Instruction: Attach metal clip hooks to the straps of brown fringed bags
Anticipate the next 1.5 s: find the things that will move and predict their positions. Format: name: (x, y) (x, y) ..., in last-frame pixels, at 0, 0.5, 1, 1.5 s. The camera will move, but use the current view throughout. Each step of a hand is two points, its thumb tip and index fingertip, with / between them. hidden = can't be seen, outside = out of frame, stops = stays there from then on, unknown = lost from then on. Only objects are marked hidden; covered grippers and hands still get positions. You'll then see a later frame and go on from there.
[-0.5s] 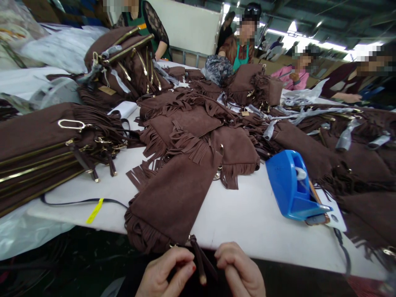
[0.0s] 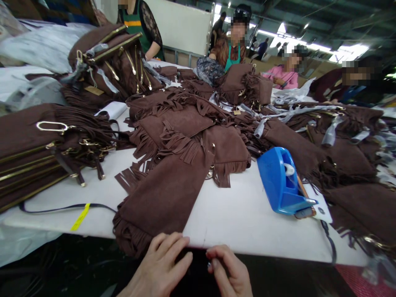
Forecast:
brown strap with gold metal tip: (187, 242) (185, 228) (185, 226) (191, 238)
small piece of clear tape: (210, 266) (207, 245) (193, 227) hidden
left hand: (177, 265)/(191, 257) (188, 232)/(191, 236) (189, 230)/(194, 221) (193, 243)/(202, 246)
right hand: (215, 257)/(208, 261) (212, 250)/(215, 263) (200, 235)/(195, 222) (197, 236)/(189, 243)

